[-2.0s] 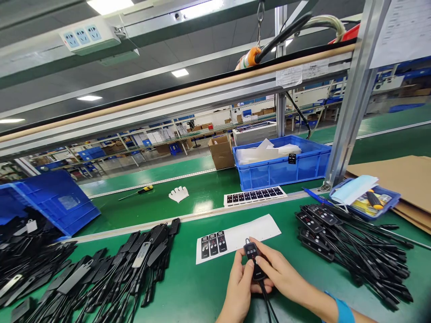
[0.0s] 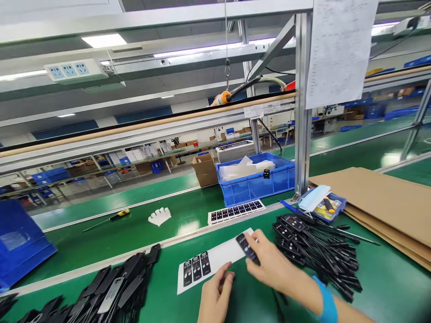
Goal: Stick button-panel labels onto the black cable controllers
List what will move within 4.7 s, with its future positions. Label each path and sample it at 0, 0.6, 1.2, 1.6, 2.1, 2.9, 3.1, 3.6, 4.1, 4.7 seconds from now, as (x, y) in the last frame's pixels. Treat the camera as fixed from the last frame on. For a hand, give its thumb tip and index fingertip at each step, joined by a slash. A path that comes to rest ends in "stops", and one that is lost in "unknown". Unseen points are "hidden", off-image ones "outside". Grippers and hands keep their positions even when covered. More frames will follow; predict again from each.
black cable controller: hidden hidden hidden hidden (109, 277) (244, 279) (248, 281) (248, 282) (250, 282) (239, 277)
black button-panel label: (205, 263) (205, 263) (200, 249) (234, 260) (241, 262) (250, 266) (248, 278) (249, 282) (251, 282) (239, 277)
left hand: (232, 273)/(233, 263) (251, 304)/(240, 268) (256, 306)/(243, 266) (128, 291)/(128, 290) (115, 275)/(102, 276) (253, 302)/(246, 269) (256, 306)/(250, 272) (255, 300)/(249, 273) (255, 301)/(250, 275) (235, 273)/(241, 265)
right hand: (253, 258)/(243, 236) (262, 234)/(253, 227) (206, 243)/(205, 249) (242, 253)/(243, 260) (248, 253)/(248, 257) (250, 248)/(252, 255) (246, 258)/(249, 264) (245, 264)/(247, 269) (247, 266)/(246, 264) (238, 306)/(232, 257)

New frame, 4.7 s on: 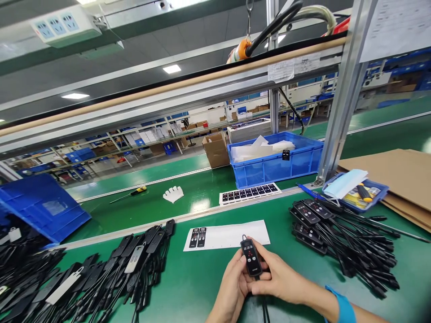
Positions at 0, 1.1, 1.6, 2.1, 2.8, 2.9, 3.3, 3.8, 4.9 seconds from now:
black cable controller: (251, 257) (314, 208) hidden hidden hidden hidden hidden hidden hidden
black cable controller: hidden hidden hidden hidden (204, 237) (216, 243) (245, 255) (257, 260) (255, 261)
black button-panel label: (201, 237) (201, 237) (201, 237) (222, 251) (251, 254) (253, 251) (261, 247) (258, 260) (255, 261)
left hand: (247, 254)/(254, 246) (256, 271)/(247, 245) (268, 286)/(254, 247) (202, 239)/(198, 224) (211, 237)/(203, 232) (226, 240)/(222, 240) (252, 261)/(251, 248) (268, 285)/(258, 251) (257, 267)/(258, 252)
right hand: (251, 286)/(244, 238) (321, 209)/(318, 204) (217, 251)/(215, 249) (231, 237)/(232, 245) (254, 245)/(255, 249) (256, 242)/(257, 245) (263, 231)/(263, 237) (254, 245)/(255, 247) (253, 250)/(254, 246)

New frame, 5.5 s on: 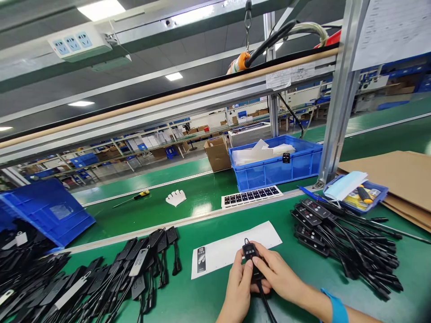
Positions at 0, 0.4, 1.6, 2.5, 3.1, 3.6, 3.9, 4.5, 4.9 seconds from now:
black cable controller: (253, 260) (264, 222) hidden hidden hidden hidden hidden hidden hidden
black cable controller: hidden hidden hidden (201, 255) (249, 255) (260, 260) (260, 261) (260, 262) (254, 261)
black button-panel label: (253, 258) (264, 222) hidden hidden hidden hidden hidden hidden hidden
black button-panel label: (201, 259) (201, 259) (208, 265) (252, 256) (263, 249) (260, 260) (261, 261) (260, 262) (254, 261)
left hand: (254, 257)/(253, 249) (251, 259)/(245, 239) (261, 278)/(257, 251) (203, 260)/(196, 256) (259, 263)/(256, 251) (270, 282)/(263, 254) (268, 274)/(263, 254) (269, 277)/(263, 260) (249, 253)/(257, 251)
right hand: (254, 256)/(245, 248) (269, 232)/(260, 213) (207, 256)/(204, 263) (256, 245)/(258, 254) (263, 236)/(264, 239) (258, 247)/(259, 248) (258, 249)/(259, 248) (257, 250)/(260, 243) (253, 283)/(246, 241)

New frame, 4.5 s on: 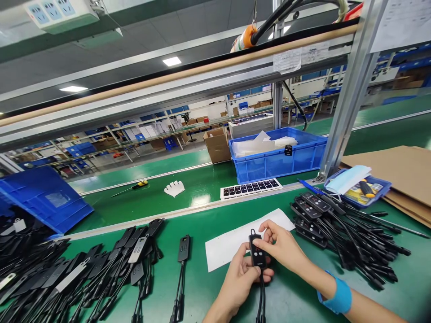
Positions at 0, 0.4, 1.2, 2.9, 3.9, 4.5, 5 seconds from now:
black cable controller: (257, 252) (251, 252) (268, 206) hidden hidden hidden hidden
black cable controller: (183, 249) (183, 249) (183, 249) (192, 231) hidden (193, 241) (193, 241)
black button-panel label: (257, 252) (251, 252) (268, 206) hidden hidden hidden hidden
full sheet of black labels: (251, 188) (251, 188) (251, 188) (251, 188) (244, 230) (289, 313) (285, 305)
left hand: (266, 267)/(260, 250) (247, 244)/(255, 242) (255, 254)/(248, 232) (195, 237)/(193, 227) (206, 233)/(205, 222) outside outside
right hand: (255, 241)/(258, 234) (250, 272)/(244, 232) (274, 216)/(266, 198) unknown

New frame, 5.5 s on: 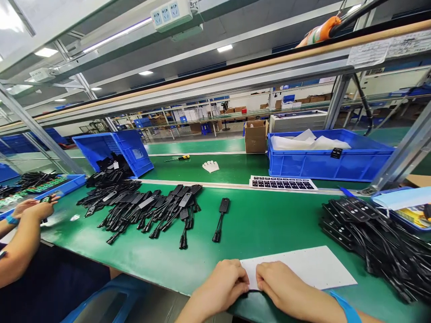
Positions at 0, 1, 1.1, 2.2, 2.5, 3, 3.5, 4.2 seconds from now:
full sheet of black labels: (293, 270) (289, 280) (289, 278) (274, 267) (264, 269) (256, 269) (256, 265) (253, 263)
left hand: (247, 290)/(250, 293) (256, 283)/(253, 281) (255, 280)/(251, 281) (270, 273)/(271, 274) (281, 288)/(273, 280) (281, 282)/(274, 280) (287, 278)/(284, 278) (304, 275)/(302, 275)
right hand: (261, 279)/(260, 289) (261, 277)/(262, 286) (265, 280)/(265, 285) (293, 276)/(288, 283) (289, 281)/(287, 290) (306, 289)/(301, 293) (316, 286)/(312, 294) (311, 269)/(317, 281)

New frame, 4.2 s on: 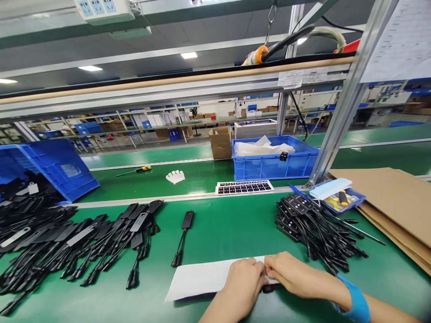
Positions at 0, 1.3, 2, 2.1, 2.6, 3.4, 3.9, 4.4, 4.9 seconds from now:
black cable controller: (188, 220) (188, 220) (188, 220) (188, 220) (216, 222) (250, 234) (255, 237) stops
black button-panel label: hidden hidden hidden hidden (291, 200) (257, 233) (256, 235) stops
full sheet of black labels: (221, 278) (239, 281) (231, 269) (233, 268) (242, 222) stops
left hand: (265, 279)/(264, 278) (224, 291)/(226, 291) (189, 283)/(190, 252) (193, 283)/(191, 254) (211, 233)/(210, 220) (258, 244)/(251, 230) (262, 249)/(255, 233) (261, 244)/(254, 234) (262, 245)/(255, 234)
right hand: (270, 271)/(275, 281) (278, 265)/(272, 269) (279, 235)/(275, 238) (279, 236)/(278, 239) (300, 194)/(300, 194) (256, 218)/(257, 222) (255, 223)/(254, 225) stops

